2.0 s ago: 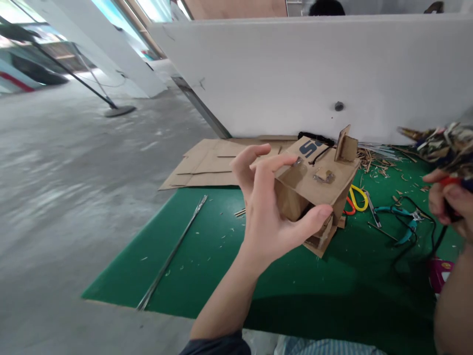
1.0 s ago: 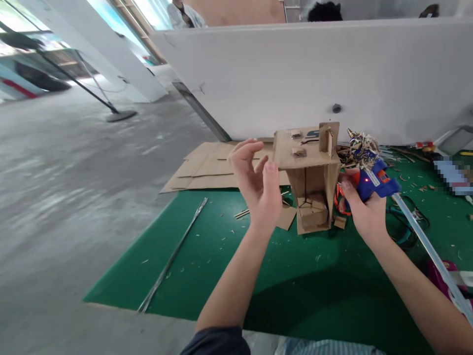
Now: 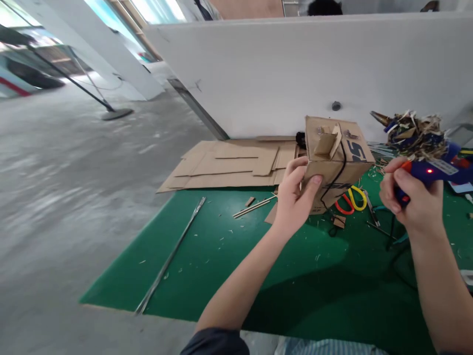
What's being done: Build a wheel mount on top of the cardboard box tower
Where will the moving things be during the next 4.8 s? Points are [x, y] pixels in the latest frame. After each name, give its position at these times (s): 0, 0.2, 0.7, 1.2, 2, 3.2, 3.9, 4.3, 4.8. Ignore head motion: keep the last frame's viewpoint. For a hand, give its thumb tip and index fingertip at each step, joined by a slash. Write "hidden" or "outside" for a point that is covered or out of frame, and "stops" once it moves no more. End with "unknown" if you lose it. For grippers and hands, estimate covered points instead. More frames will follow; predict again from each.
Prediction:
cardboard box tower: [334, 166] [330, 166] [333, 168] [335, 167] [334, 167] [325, 165] [314, 167] stops
blue hot glue gun: [430, 160] [425, 162] [419, 171] [412, 172] [413, 175] [437, 165] [369, 197] stops
black string: [341, 170] [330, 172] [334, 178] [334, 179] [333, 177] [320, 173] [312, 176] stops
left hand: [320, 176]/[319, 178] [313, 171]/[316, 172] [318, 175]/[318, 178] [320, 176]/[321, 176] [319, 173]/[320, 176] [304, 164]/[309, 166] [298, 164]/[298, 159] [300, 180]/[293, 165] [297, 203]/[301, 204]
right hand: [392, 171]/[386, 173] [400, 173]/[387, 183] [383, 185]/[380, 201] [379, 188]/[383, 211] [377, 193]/[388, 218] [402, 172]/[402, 171] [375, 205]/[377, 192] [373, 211]/[373, 195] [341, 231]/[345, 220]

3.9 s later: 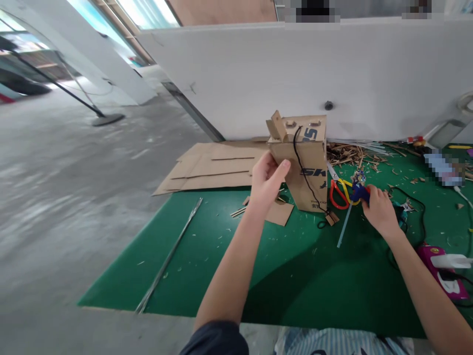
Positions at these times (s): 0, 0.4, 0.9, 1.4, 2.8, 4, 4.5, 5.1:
small folded cardboard piece: [332, 218] [332, 218] [334, 218] [337, 219] [364, 208] [368, 205] [358, 209] [352, 207]
black string: [304, 173] [307, 171] [307, 171] [307, 171] [305, 182] [297, 212] [307, 178] [305, 181]
left hand: [288, 160]/[288, 156] [291, 176]/[285, 163] [291, 200]/[294, 200] [287, 199]/[288, 193] [352, 220]/[348, 232] [321, 255]/[316, 260] [336, 205]/[345, 193] [341, 202]/[341, 207]
right hand: [366, 199]/[367, 187] [364, 205]/[364, 189] [334, 225]/[338, 214] [339, 225]/[341, 216] [365, 216]/[368, 205] [367, 212]/[370, 202] [364, 224]/[362, 204] [362, 210]/[356, 205]

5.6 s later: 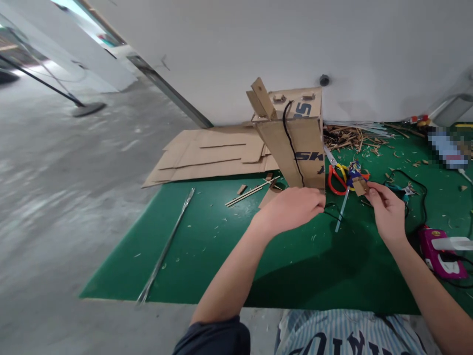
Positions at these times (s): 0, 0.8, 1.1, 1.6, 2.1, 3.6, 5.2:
blue hot glue gun: [356, 175] [356, 175] [356, 175] [356, 175] [356, 175] [356, 175] [393, 186]
small folded cardboard piece: [360, 186] [354, 190] [354, 192] [352, 193] [350, 192] [358, 193] [311, 155]
left hand: [323, 208]/[320, 212] [348, 189]/[345, 193] [348, 190]/[344, 194] [348, 191]/[344, 196] [348, 191]/[344, 197] [350, 194]/[356, 184] [309, 170]/[296, 156]
right hand: [369, 189]/[366, 186] [362, 196]/[361, 191] [362, 199]/[362, 193] [356, 203]/[359, 195] [354, 204]/[357, 195] [365, 192]/[357, 191] [363, 187]/[361, 183]

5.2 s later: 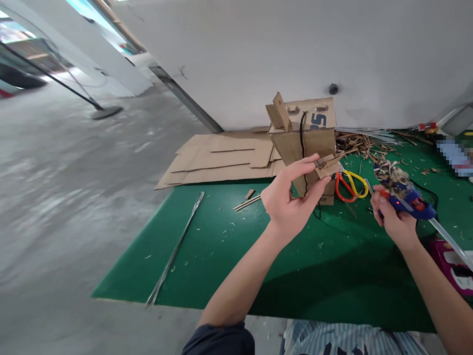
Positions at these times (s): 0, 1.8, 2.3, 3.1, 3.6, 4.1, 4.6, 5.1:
blue hot glue gun: [405, 195] [405, 173] [403, 173] [404, 177] [402, 178] [401, 178] [401, 178] [414, 176]
small folded cardboard piece: [328, 166] [315, 161] [314, 160] [318, 162] [322, 165] [325, 166] [324, 165] [319, 164]
left hand: [325, 179]/[314, 167] [310, 174]/[297, 163] [309, 173]/[292, 162] [313, 176]/[303, 164] [317, 179]/[307, 164] [320, 180]/[311, 167] [321, 181]/[310, 167] [312, 179]/[299, 163]
right hand: [374, 196]/[372, 191] [381, 193]/[379, 195] [382, 193]/[380, 199] [373, 198]/[377, 200] [369, 201]/[374, 202] unknown

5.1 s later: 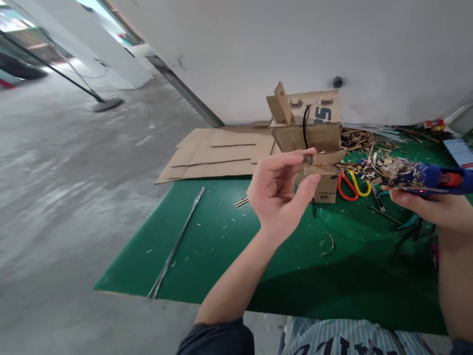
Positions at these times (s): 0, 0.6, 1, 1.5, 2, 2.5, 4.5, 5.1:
blue hot glue gun: [426, 177] [433, 179] [425, 180] [424, 181] [417, 181] [426, 180] [464, 149] [385, 186]
small folded cardboard piece: [325, 163] [323, 161] [326, 161] [333, 162] [340, 163] [325, 160] [339, 94] [328, 27]
left hand: [317, 178]/[304, 162] [310, 174]/[306, 147] [316, 177]/[311, 149] [325, 177]/[320, 152] [333, 180]/[335, 156] [316, 178]/[310, 151] [323, 105]/[320, 80] [326, 36]/outside
right hand: [386, 201]/[401, 208] [391, 203]/[396, 205] [388, 202]/[396, 206] [385, 201]/[394, 206] [382, 203]/[388, 204] [385, 200]/[398, 204] [422, 160]/[410, 154] unknown

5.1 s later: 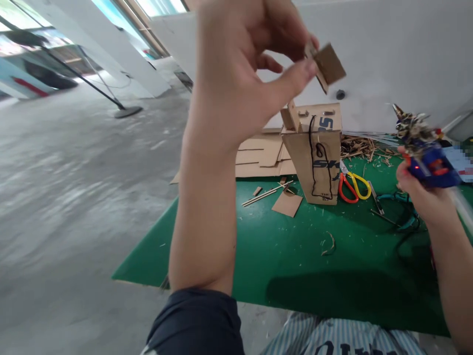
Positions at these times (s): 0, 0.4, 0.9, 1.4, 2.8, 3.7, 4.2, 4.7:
blue hot glue gun: [381, 187] [364, 197] stops
small folded cardboard piece: [326, 66] hidden [369, 88] [361, 121] [337, 211] [269, 226] [262, 290] [238, 313]
black string: [316, 173] [316, 173] [316, 173] [326, 185] [321, 187] [304, 195] [305, 211] [301, 182]

